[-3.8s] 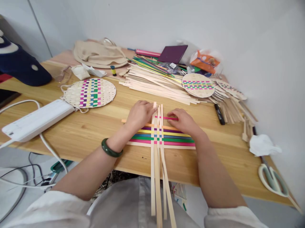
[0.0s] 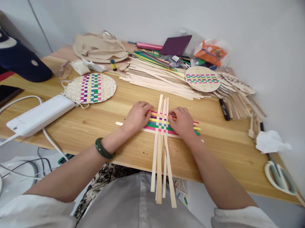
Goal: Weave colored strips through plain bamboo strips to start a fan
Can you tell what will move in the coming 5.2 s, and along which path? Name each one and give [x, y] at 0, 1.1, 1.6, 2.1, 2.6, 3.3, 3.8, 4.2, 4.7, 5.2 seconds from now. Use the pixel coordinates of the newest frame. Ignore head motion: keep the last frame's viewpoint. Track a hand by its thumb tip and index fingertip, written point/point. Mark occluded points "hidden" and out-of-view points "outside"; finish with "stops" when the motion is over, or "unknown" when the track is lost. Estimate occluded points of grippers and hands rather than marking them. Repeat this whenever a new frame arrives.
woven lattice of colored and plain strips: [162, 125] [164, 131] [162, 126] [162, 126] stops
left hand: [149, 112]/[153, 109] [156, 116]/[153, 121] [155, 111]/[155, 112] [159, 126]/[156, 117] [160, 122]/[157, 119] [159, 123]/[158, 122] [159, 124]/[156, 116] [160, 124]/[156, 119] [160, 135]/[156, 116] [156, 130]/[154, 115]
right hand: [171, 116]/[169, 116] [173, 119]/[174, 123] [173, 116]/[172, 117] [166, 117]/[164, 119] [164, 117]/[164, 120] [164, 118]/[163, 122] [166, 119]/[166, 118] [167, 118]/[166, 119] [172, 116]/[173, 105] [182, 127]/[179, 120]

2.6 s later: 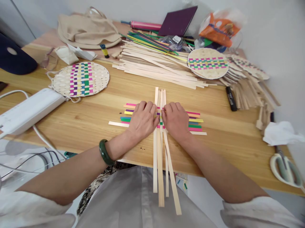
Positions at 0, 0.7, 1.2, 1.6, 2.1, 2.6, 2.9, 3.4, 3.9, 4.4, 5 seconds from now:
left hand: [159, 115]/[155, 111] [158, 116]/[156, 115] [158, 117]/[154, 109] [158, 117]/[154, 111] [158, 129]/[154, 108] [154, 124]/[151, 107] [165, 132]/[165, 112] [167, 137]/[167, 118] [150, 115]/[150, 102] [148, 118]/[148, 105] [148, 118]/[147, 105]
right hand: [163, 110]/[163, 112] [163, 110]/[162, 114] [165, 111]/[165, 111] [166, 111]/[165, 112] [171, 107]/[173, 96] [182, 120]/[179, 112] [184, 143]/[182, 152] [165, 175]/[170, 196] [159, 176]/[159, 188] [154, 177]/[155, 188] [152, 179]/[149, 189]

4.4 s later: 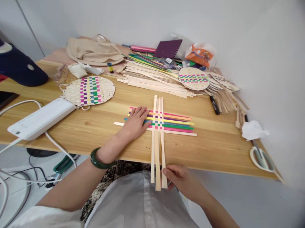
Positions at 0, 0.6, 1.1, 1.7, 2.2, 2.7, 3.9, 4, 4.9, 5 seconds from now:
pink strip: [159, 113] [159, 113] [152, 111] [150, 120] [154, 125] [154, 124] [150, 124] stops
left hand: [150, 122]/[149, 111] [150, 121]/[148, 111] [147, 125]/[143, 115] [148, 142]/[148, 137] [155, 131]/[160, 119] [152, 129]/[158, 119] [169, 128]/[168, 111] [170, 128]/[168, 112] [150, 85]/[154, 89] [153, 88]/[158, 93]
right hand: [160, 170]/[161, 181] [159, 171]/[157, 182] [181, 156]/[187, 170] [201, 113]/[201, 117] [169, 127]/[165, 119] [170, 129]/[165, 121] [163, 90]/[162, 90] [162, 90]/[161, 90] [170, 95]/[171, 98] [172, 100]/[171, 102]

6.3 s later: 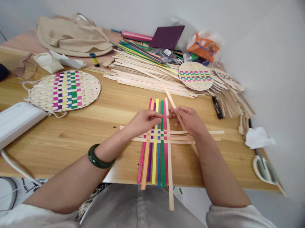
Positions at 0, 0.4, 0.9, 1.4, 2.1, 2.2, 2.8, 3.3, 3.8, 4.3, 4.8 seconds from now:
woven lattice of colored and plain strips: [157, 136] [157, 137] [156, 136] [151, 141] stops
pink strip: [145, 136] [145, 137] [144, 136] [137, 140] [137, 143] stops
plain bamboo strip: [183, 127] [183, 127] [183, 124] [180, 125] [192, 123] [197, 126] [220, 141] [220, 141] [222, 135] [221, 133] [214, 126]
left hand: [162, 121]/[165, 119] [164, 120]/[167, 115] [156, 111]/[147, 95] [164, 117]/[160, 110] [163, 120]/[160, 117] [163, 120]/[159, 119] [163, 120]/[160, 116] [163, 120]/[160, 116] [161, 120]/[159, 117] [164, 119]/[161, 115] [161, 118]/[159, 116]
right hand: [172, 110]/[171, 113] [171, 111]/[169, 112] [174, 110]/[172, 110] [172, 112]/[169, 112] [184, 109]/[178, 111] [182, 115]/[176, 113] [195, 119]/[189, 110] [200, 124]/[192, 116] [207, 125]/[198, 118] [194, 126]/[188, 123] [195, 121]/[189, 121]

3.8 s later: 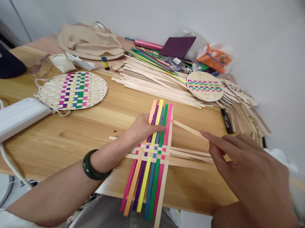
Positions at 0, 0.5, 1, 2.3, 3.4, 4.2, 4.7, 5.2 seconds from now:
plain bamboo strip: [236, 156] [234, 153] [225, 143] [222, 141] [212, 139] [211, 141] [213, 142] [210, 141]
left hand: [166, 129]/[164, 125] [169, 128]/[165, 124] [166, 127]/[163, 125] [165, 126]/[163, 122] [161, 119]/[160, 122] [160, 120]/[159, 122] [161, 119]/[160, 122] [156, 120]/[155, 123]
right hand: [217, 142]/[207, 132] [202, 140]/[194, 136] [203, 135]/[196, 133] [198, 134]/[192, 132] [194, 134]/[186, 131] [194, 135]/[190, 136] [194, 136]/[187, 134] [194, 136]/[186, 133]

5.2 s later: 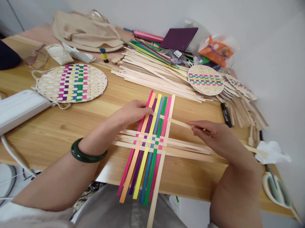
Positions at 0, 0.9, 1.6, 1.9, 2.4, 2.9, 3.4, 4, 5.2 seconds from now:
plain bamboo strip: [210, 133] [213, 132] [211, 132] [204, 129] [204, 129] [207, 131] [205, 131] [187, 124] [189, 125]
left hand: [156, 113]/[156, 116] [162, 116]/[159, 113] [160, 106]/[158, 109] [157, 110]/[154, 110] [158, 108]/[154, 109] [159, 109]/[155, 110] [157, 108]/[154, 110] [159, 106]/[156, 108] [153, 117]/[151, 113]
right hand: [194, 129]/[186, 126] [198, 127]/[190, 123] [196, 127]/[187, 124] [194, 126]/[189, 126] [194, 127]/[189, 126] [202, 128]/[196, 124] [218, 117]/[213, 112] [176, 121]/[173, 124] [174, 122]/[174, 126]

